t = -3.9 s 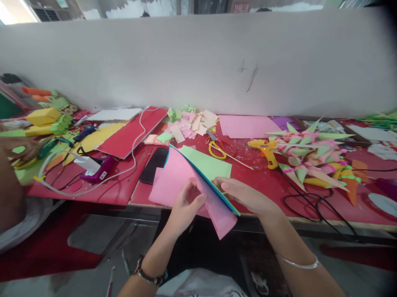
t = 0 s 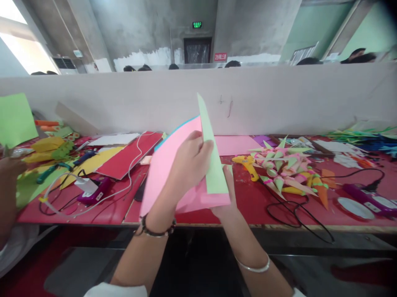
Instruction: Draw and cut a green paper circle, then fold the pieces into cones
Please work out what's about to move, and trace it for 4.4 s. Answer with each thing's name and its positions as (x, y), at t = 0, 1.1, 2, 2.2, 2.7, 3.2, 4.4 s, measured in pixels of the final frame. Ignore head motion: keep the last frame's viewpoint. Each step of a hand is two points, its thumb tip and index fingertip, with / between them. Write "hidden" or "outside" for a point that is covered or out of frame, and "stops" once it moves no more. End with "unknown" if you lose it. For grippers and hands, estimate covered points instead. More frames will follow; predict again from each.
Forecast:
stack of pink and colored paper sheets: (177, 165) (187, 185) (189, 184) (189, 183) (189, 185) (188, 185) (191, 189)
left hand: (207, 144)/(209, 158) (224, 200)/(214, 198) (224, 221)/(219, 196) (225, 227)/(222, 200) (206, 193)/(210, 184) (219, 226)/(214, 206) (185, 190)/(190, 183)
right hand: (223, 167)/(203, 158) (222, 183)/(215, 183) (222, 188)/(215, 188) (224, 188)/(215, 186) (224, 188)/(216, 189) (225, 188)/(216, 188) (216, 195)/(214, 196)

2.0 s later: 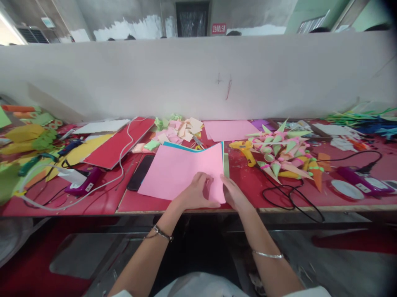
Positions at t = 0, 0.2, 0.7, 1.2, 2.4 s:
left hand: (219, 207)/(214, 183) (219, 213)/(217, 187) (200, 180)/(205, 171) (214, 212)/(209, 193) (179, 179)/(184, 171)
right hand: (217, 175)/(210, 175) (219, 175)/(210, 173) (219, 175)/(211, 176) (220, 175)/(211, 175) (211, 182)/(209, 183)

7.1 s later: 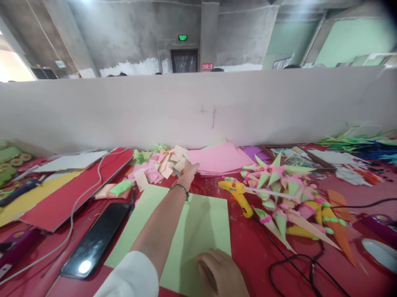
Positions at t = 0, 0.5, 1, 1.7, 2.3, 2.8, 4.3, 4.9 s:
light green paper sheet: (183, 235) (183, 235) (183, 235) (178, 256) (178, 296) outside outside outside
thin wooden stick: hidden hidden hidden (183, 200) (183, 200) hidden hidden (200, 201)
right hand: (206, 267)/(198, 267) (205, 267)/(197, 267) (207, 263)/(198, 266) outside/(184, 287) (177, 226)/(174, 219) (163, 181)/(166, 175) (186, 197)/(190, 192) (185, 195)/(190, 192)

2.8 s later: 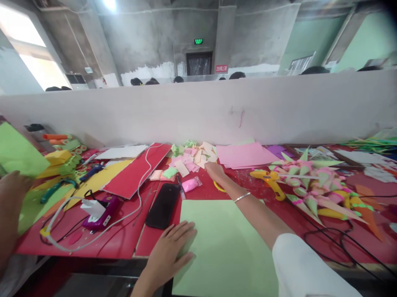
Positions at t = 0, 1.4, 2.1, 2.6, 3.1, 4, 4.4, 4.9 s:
light green paper sheet: (223, 243) (225, 241) (235, 244) (223, 241) (232, 230) stops
yellow and red handled scissors: (219, 186) (219, 186) (225, 177) (216, 146) (222, 159) stops
black pen with white end: hidden hidden hidden (216, 141) (222, 159) (262, 270) (329, 226) (239, 234)
thin wooden stick: hidden hidden (241, 182) (218, 167) hidden hidden hidden hidden
left hand: (191, 254)/(197, 231) (192, 250)/(197, 228) (192, 250)/(197, 228) (191, 250)/(197, 228) (191, 249)/(197, 225) outside (182, 265)/(178, 294) (192, 235)/(196, 232)
right hand: (202, 168)/(203, 164) (222, 182)/(224, 178) (225, 178)/(228, 176) (215, 153)/(218, 151) unknown

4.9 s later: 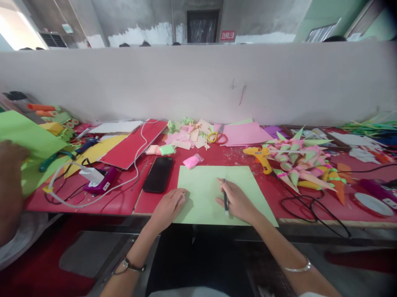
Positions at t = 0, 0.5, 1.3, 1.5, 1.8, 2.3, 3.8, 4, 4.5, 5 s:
black pen with white end: (225, 198) (229, 182) (224, 189) (222, 189) (221, 187) (239, 201) (235, 202) (235, 202) (234, 190) (196, 163)
left hand: (184, 198)/(188, 197) (201, 202)/(202, 205) (226, 210)/(223, 225) (225, 208)/(222, 222) (222, 207)/(222, 220) (151, 183)/(144, 171) (153, 181)/(145, 169) (157, 180)/(151, 166) (198, 201)/(198, 184) (197, 202)/(197, 184)
right hand: (218, 198)/(216, 186) (221, 180)/(223, 175) (216, 180)/(217, 189) (215, 180)/(215, 190) (213, 180)/(215, 191) (233, 187)/(234, 194) (230, 190)/(229, 194) (230, 191)/(228, 194) (224, 182)/(224, 182) (195, 161)/(193, 162)

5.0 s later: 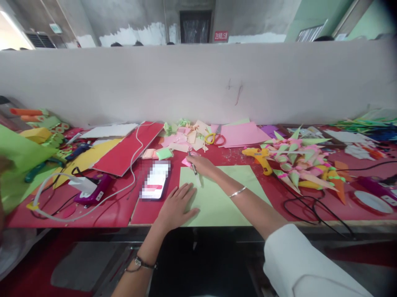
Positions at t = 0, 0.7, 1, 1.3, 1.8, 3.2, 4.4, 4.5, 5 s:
black pen with white end: (194, 167) (221, 173) (214, 178) (212, 183) (212, 181) (217, 180) (220, 182) stops
small bright pink packet: (187, 161) (190, 152) stops
left hand: (198, 209)/(197, 189) (196, 206)/(195, 187) (195, 204)/(193, 186) (191, 201)/(192, 187) (189, 199)/(192, 187) stops
right hand: (194, 165)/(191, 166) (209, 168)/(204, 172) (211, 170)/(209, 178) (213, 172)/(212, 182) (211, 174)/(210, 182) (211, 174)/(209, 185) (209, 177)/(216, 189) stops

